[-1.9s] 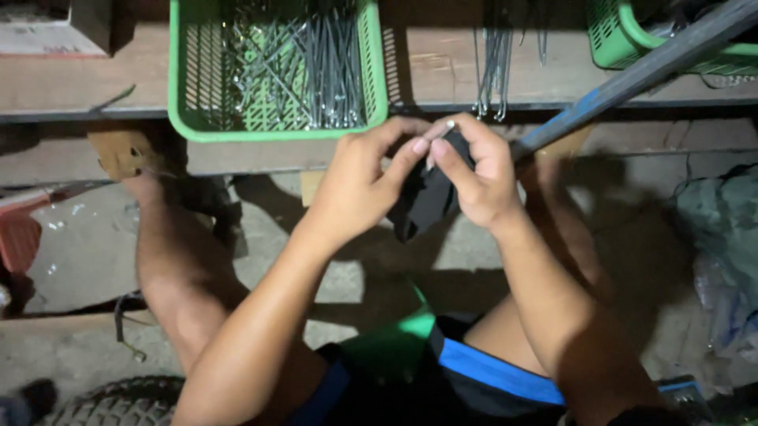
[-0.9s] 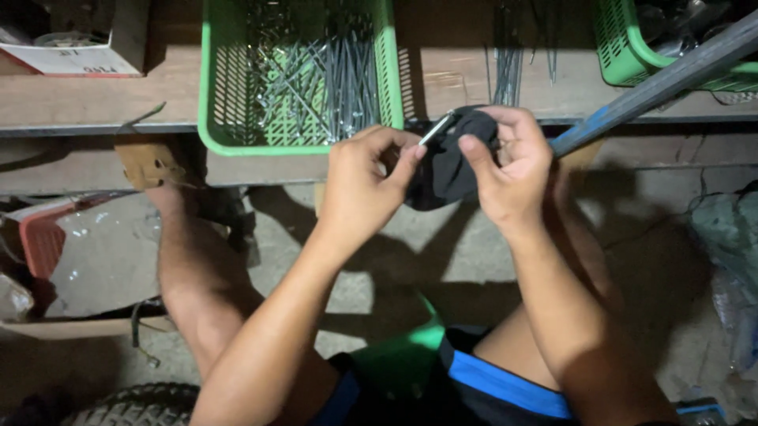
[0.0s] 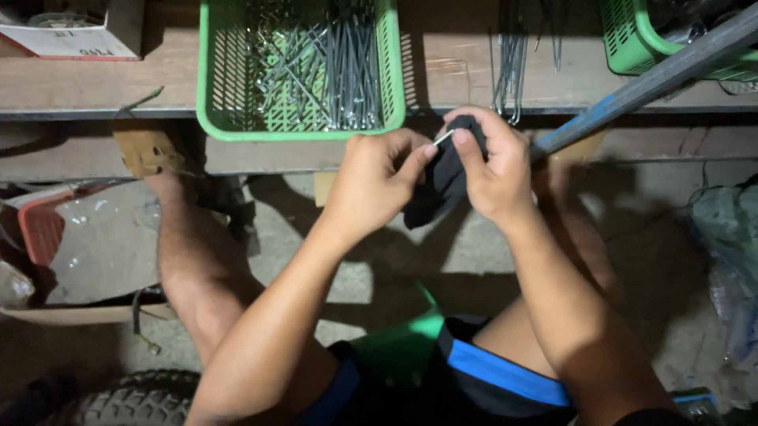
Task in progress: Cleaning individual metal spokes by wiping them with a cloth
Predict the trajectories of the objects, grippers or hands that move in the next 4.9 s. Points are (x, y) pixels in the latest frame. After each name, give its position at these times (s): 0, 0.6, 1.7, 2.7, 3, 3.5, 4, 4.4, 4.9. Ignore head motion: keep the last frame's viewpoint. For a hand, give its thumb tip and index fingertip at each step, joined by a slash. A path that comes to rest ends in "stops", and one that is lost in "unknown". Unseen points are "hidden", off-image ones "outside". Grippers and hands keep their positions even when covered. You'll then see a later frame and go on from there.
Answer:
black cloth glove: (443, 178) (450, 217) (442, 241) (449, 231) (414, 215) (425, 201) (441, 183) (417, 258) (446, 180)
metal spoke: (436, 142) (448, 157) (424, 161) (411, 184) (418, 157) (421, 153) (434, 152) (439, 155) (425, 177)
left hand: (424, 154)/(428, 165) (431, 171)/(427, 177) (412, 167)/(412, 165) (401, 158)/(389, 163) (383, 175)/(383, 171) (396, 169)/(400, 160) (417, 173)/(411, 178) (411, 154)/(395, 148) (397, 195)/(391, 197)
right hand: (456, 131)/(445, 118) (480, 135)/(469, 156) (435, 155)/(451, 178) (426, 180)/(448, 213) (438, 137)/(457, 168) (455, 126)/(446, 163) (460, 118)/(465, 138) (480, 143)/(476, 174) (450, 136)/(468, 159)

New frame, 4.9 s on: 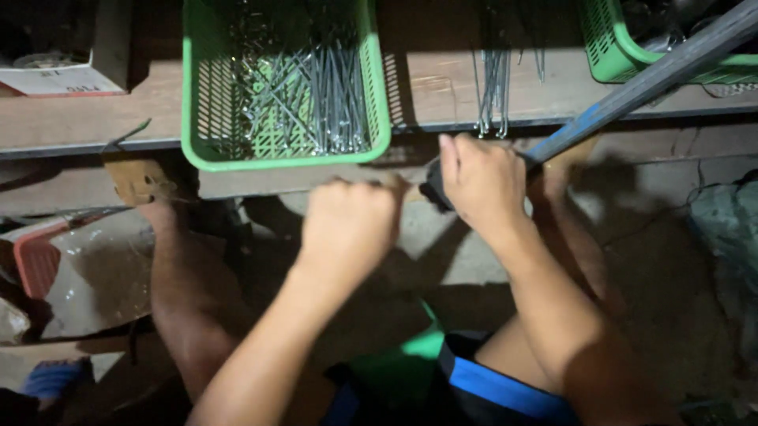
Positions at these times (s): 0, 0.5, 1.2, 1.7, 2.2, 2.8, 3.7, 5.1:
black cloth glove: (436, 187) (438, 266) (412, 206) (367, 217) (397, 210) (392, 213) (407, 218) (464, 234)
metal spoke: (415, 185) (435, 167) (395, 136) hidden hidden hidden hidden hidden
left hand: (386, 204)/(380, 206) (395, 161)/(367, 151) (356, 116)/(304, 77) (328, 111)/(254, 50) (376, 128)/(371, 99) (369, 135)/(351, 133) (371, 132)/(367, 129) (468, 162)/(465, 181)
right hand: (438, 144)/(457, 165) (470, 157)/(472, 200) (441, 139)/(437, 158) (364, 170)/(353, 164) (378, 127)/(380, 145) (371, 157)/(374, 135) (392, 158)/(388, 126) (473, 179)/(468, 175)

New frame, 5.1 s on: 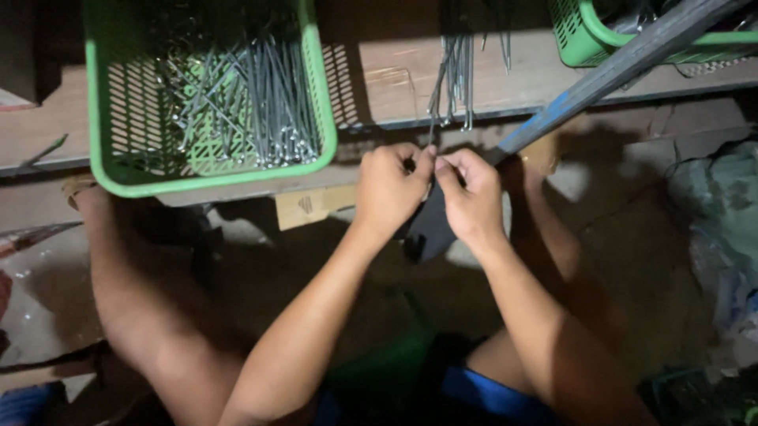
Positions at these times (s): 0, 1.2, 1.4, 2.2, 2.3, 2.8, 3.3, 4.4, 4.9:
black cloth glove: (431, 227) (378, 211) (377, 165) (403, 137) (405, 140) (399, 218) (421, 161) (396, 149) (404, 177)
metal spoke: (435, 112) (395, 113) (385, 118) (428, 128) (428, 132) (421, 107) (420, 133) (417, 123) (429, 118)
left hand: (428, 152)/(426, 173) (347, 153)/(364, 170) (350, 153)/(364, 172) (389, 183)/(396, 202) (392, 185)/(395, 206) (384, 181)/(385, 199) (392, 190)/(389, 208) (386, 180)/(382, 182) (376, 177)/(372, 196)
right hand: (437, 168)/(432, 163) (387, 140)/(376, 128) (388, 138)/(388, 125) (448, 94)/(437, 109) (445, 101)/(436, 115) (404, 136)/(393, 148) (444, 87)/(428, 107) (420, 118)/(405, 129) (406, 137)/(400, 136)

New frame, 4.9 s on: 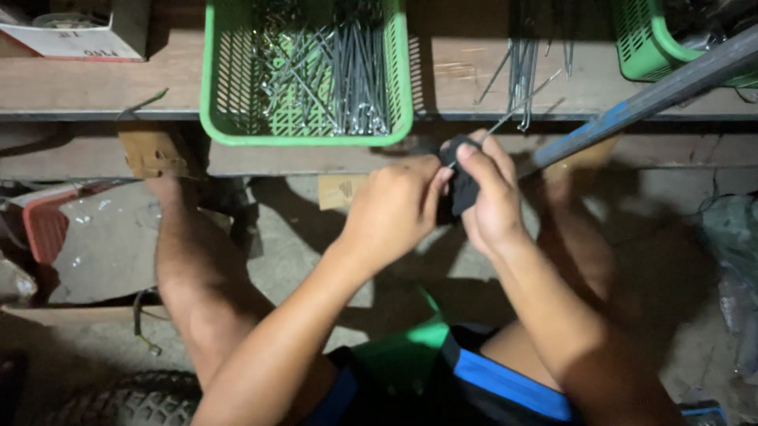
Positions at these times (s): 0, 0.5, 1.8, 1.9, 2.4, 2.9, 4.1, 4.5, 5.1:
black cloth glove: (458, 181) (500, 137) (451, 180) (453, 180) (457, 179) (458, 174) (402, 246) (419, 246) (465, 194)
metal spoke: (495, 127) (507, 138) (454, 157) (457, 153) (456, 155) (461, 151) (354, 118) (366, 120) (438, 144)
left hand: (442, 174)/(434, 193) (462, 188)/(451, 200) (446, 176)/(429, 172) (443, 170)/(430, 170) (443, 175)/(434, 167) (439, 172)/(424, 166) (345, 118)/(375, 127) (357, 124)/(384, 141) (408, 145)/(430, 147)
right hand: (467, 143)/(458, 143) (557, 83)/(540, 89) (458, 140)/(450, 149) (464, 139)/(454, 147) (469, 138)/(456, 147) (476, 132)/(465, 139) (425, 173)/(413, 188) (401, 190)/(394, 216) (522, 114)/(516, 160)

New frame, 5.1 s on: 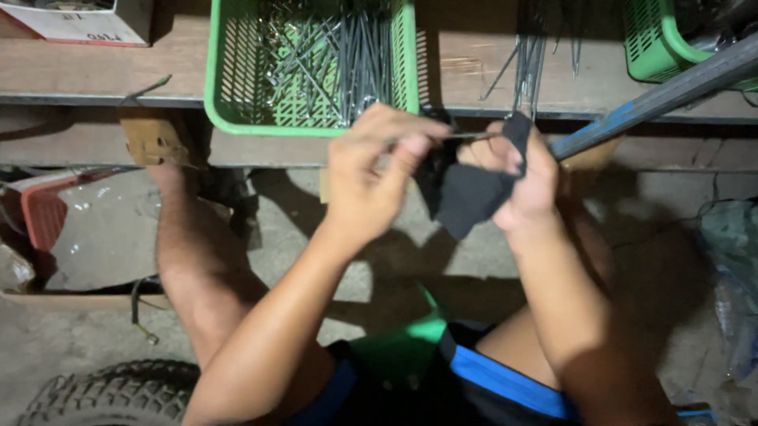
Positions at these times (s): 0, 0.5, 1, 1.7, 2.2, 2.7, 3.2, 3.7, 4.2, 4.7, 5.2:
black cloth glove: (471, 189) (441, 246) (418, 220) (415, 209) (452, 232) (467, 225) (463, 191) (455, 189) (468, 159) (448, 183) (444, 191)
metal spoke: (448, 137) (433, 107) (414, 73) hidden hidden hidden hidden hidden hidden hidden hidden
metal spoke: (510, 59) (510, 59) (510, 59) (510, 59) (510, 59) (510, 59) (514, 78) (477, 111) (477, 136) (476, 122) (468, 114)
left hand: (422, 136)/(443, 139) (439, 141)/(438, 131) (431, 133)/(435, 136) (369, 90)/(366, 90) (483, 174)/(481, 163) (488, 152)/(491, 115) (453, 137)/(455, 124) (450, 160)/(436, 148) (428, 196)/(420, 192) (420, 164)/(418, 190) (424, 176)/(418, 199)
right hand: (531, 111)/(523, 157) (434, 182)/(426, 199) (444, 133)/(431, 173) (422, 147)/(414, 173) (483, 148)/(473, 145) (490, 148)/(490, 140) (475, 155)/(477, 143) (465, 138)/(465, 132) (515, 100)/(525, 98) (482, 118)/(475, 111) (446, 141)/(445, 132)

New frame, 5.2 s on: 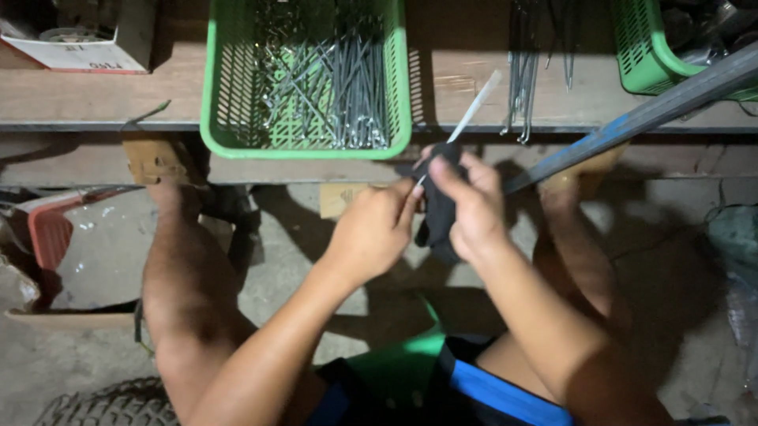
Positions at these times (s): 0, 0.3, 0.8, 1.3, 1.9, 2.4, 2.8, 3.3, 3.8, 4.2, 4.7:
black cloth glove: (438, 207) (463, 170) (447, 197) (427, 196) (414, 204) (438, 183) (466, 167) (466, 161) (467, 181) (475, 155) (479, 159)
metal spoke: (454, 135) (465, 151) (455, 148) (441, 159) (436, 164) (449, 158) (469, 150) (471, 153) (457, 161) (471, 150) (456, 133)
left hand: (416, 194)/(411, 216) (405, 196)/(403, 211) (402, 183)/(404, 203) (418, 193)/(411, 211) (405, 206)/(399, 200) (415, 195)/(413, 203) (426, 193)/(418, 213) (421, 204)/(419, 216) (407, 200)/(406, 217) (416, 193)/(410, 216) (407, 172)/(403, 195)
right hand: (438, 158)/(437, 148) (520, 110)/(510, 107) (500, 129)/(467, 122) (439, 154)/(424, 157) (413, 164)/(406, 170) (450, 133)/(448, 138) (517, 103)/(505, 100) (535, 93)/(506, 107) (504, 131)/(492, 129) (547, 102)/(519, 97) (542, 109)/(503, 104)

